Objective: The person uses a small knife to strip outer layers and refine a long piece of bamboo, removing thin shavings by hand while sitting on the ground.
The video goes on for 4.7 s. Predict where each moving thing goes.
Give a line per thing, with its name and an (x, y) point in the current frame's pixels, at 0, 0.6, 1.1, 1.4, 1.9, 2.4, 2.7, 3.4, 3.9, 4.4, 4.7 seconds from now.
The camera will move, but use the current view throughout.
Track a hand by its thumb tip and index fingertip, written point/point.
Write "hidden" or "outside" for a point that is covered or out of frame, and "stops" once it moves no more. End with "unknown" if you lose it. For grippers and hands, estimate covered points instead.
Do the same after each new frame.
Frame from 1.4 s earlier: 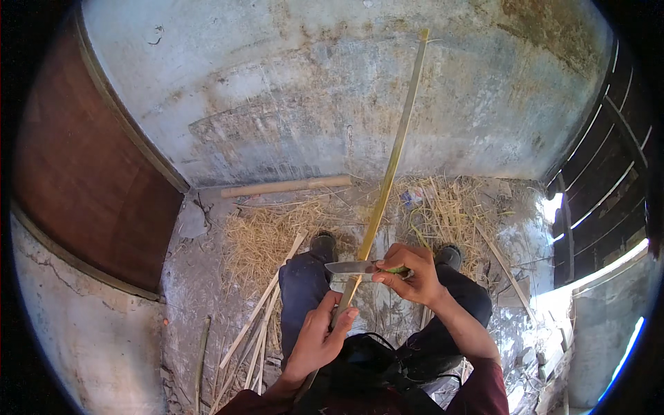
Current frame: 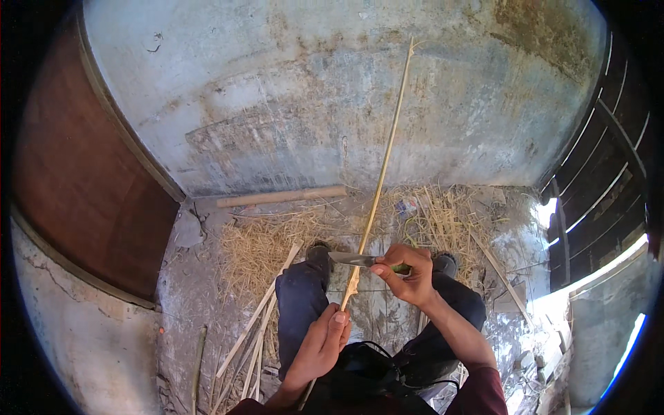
small green-handled knife: (371, 261) (380, 253) (378, 254) (383, 245) (381, 250) (360, 280) (358, 274) (361, 265) (397, 204) (362, 256) (360, 271)
left hand: (341, 311)/(345, 328) (343, 314)/(345, 328) (342, 312)/(342, 329) (342, 313)/(344, 328) (344, 314)/(344, 328) (346, 312)/(342, 318) (345, 313)/(343, 315) (342, 314)/(339, 317) (346, 319)/(341, 322) (342, 313)/(336, 318) (338, 312)/(343, 327)
right hand: (372, 268)/(382, 269) (382, 261)/(396, 262) (381, 261)/(392, 262) (387, 250)/(399, 254) (383, 256)/(396, 258) (364, 288)/(373, 284) (362, 282)/(372, 279) (365, 270)/(375, 270) (400, 210)/(411, 220) (369, 269)/(376, 257) (367, 284)/(376, 273)

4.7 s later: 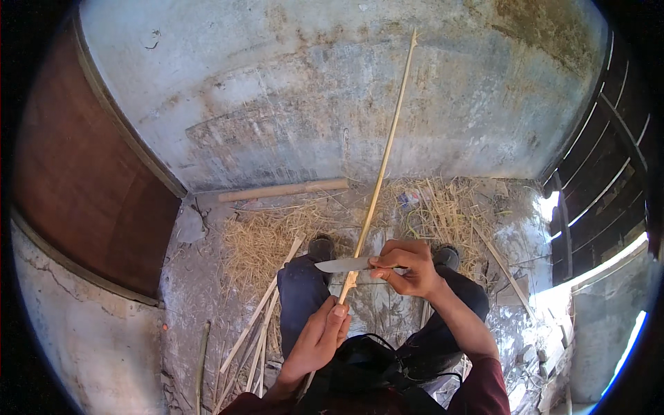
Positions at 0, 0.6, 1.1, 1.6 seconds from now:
small green-handled knife: (362, 264) (383, 219) (383, 218) (395, 185)
left hand: (340, 306)/(345, 321) (341, 309)/(346, 326) (343, 317)/(342, 323) (345, 324)/(342, 329)
right hand: (370, 277)/(379, 266) (385, 230)/(392, 229) (385, 230)/(394, 226) (409, 189)/(415, 190)

